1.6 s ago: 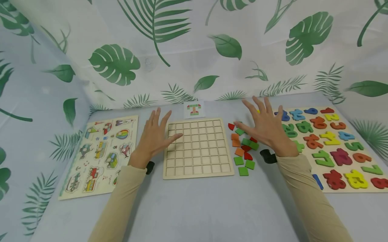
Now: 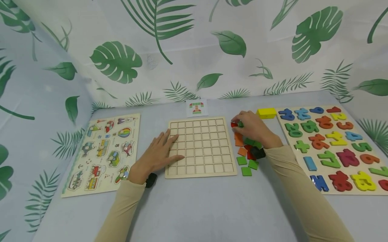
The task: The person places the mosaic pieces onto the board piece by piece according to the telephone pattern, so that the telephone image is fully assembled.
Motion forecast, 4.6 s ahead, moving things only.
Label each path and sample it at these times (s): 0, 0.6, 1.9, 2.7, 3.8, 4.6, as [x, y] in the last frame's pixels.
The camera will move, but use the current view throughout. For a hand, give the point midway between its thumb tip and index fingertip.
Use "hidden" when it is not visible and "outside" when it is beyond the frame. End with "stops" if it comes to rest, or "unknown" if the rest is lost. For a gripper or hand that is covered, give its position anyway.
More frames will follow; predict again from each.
red quarter-circle tile: [234, 124] [234, 124] [223, 123] [219, 129] [214, 126] [213, 128]
right hand: [239, 126] [239, 126] [227, 127] [224, 132] [219, 126] [218, 127]

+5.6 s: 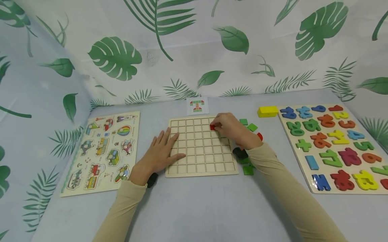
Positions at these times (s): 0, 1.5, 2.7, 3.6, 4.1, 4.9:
green square tile: hidden [245, 131] [246, 129] [229, 124] [209, 126] [206, 127]
right hand: [220, 126] [251, 132] [250, 131] [234, 124] [213, 125] [211, 126]

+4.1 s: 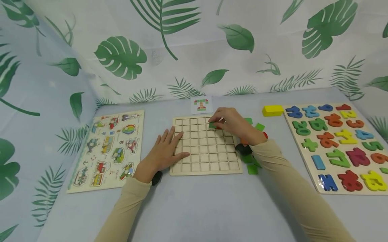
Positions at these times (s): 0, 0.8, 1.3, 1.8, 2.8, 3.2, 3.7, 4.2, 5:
right hand: [217, 124] [215, 125] [215, 125] [214, 126] [246, 117] [251, 121] stops

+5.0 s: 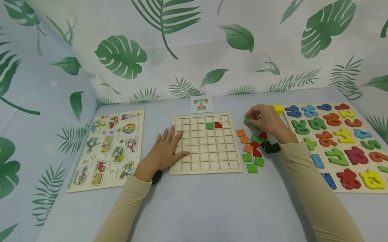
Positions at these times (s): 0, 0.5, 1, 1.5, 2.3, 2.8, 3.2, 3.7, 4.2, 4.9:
green square tile: [247, 120] [230, 116] [204, 125] stops
right hand: [252, 121] [235, 116] [209, 126] [208, 124] [207, 126] [206, 126] [206, 127] [206, 127] [237, 120] [261, 135]

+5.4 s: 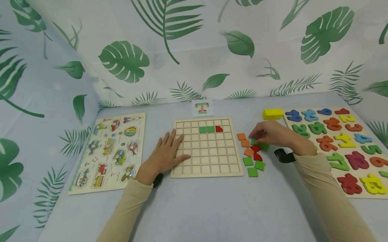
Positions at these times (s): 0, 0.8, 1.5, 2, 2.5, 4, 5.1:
green square tile: [253, 142] [253, 142] [246, 134] [211, 125] [196, 127] [195, 131] [195, 131]
right hand: [258, 142] [259, 143] [251, 134] [216, 129] [201, 127] [199, 129] [200, 131]

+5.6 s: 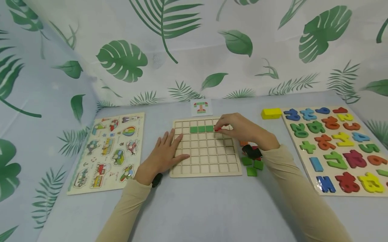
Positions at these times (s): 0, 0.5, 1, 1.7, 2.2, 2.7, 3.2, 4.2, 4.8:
red quarter-circle tile: [262, 138] [262, 138] [262, 137] [262, 134] [263, 135] [261, 132] [237, 124] [187, 129] [186, 131]
right hand: [223, 132] [266, 136] [266, 139] [263, 138] [266, 139] [265, 136] [241, 125] [192, 129] [192, 129]

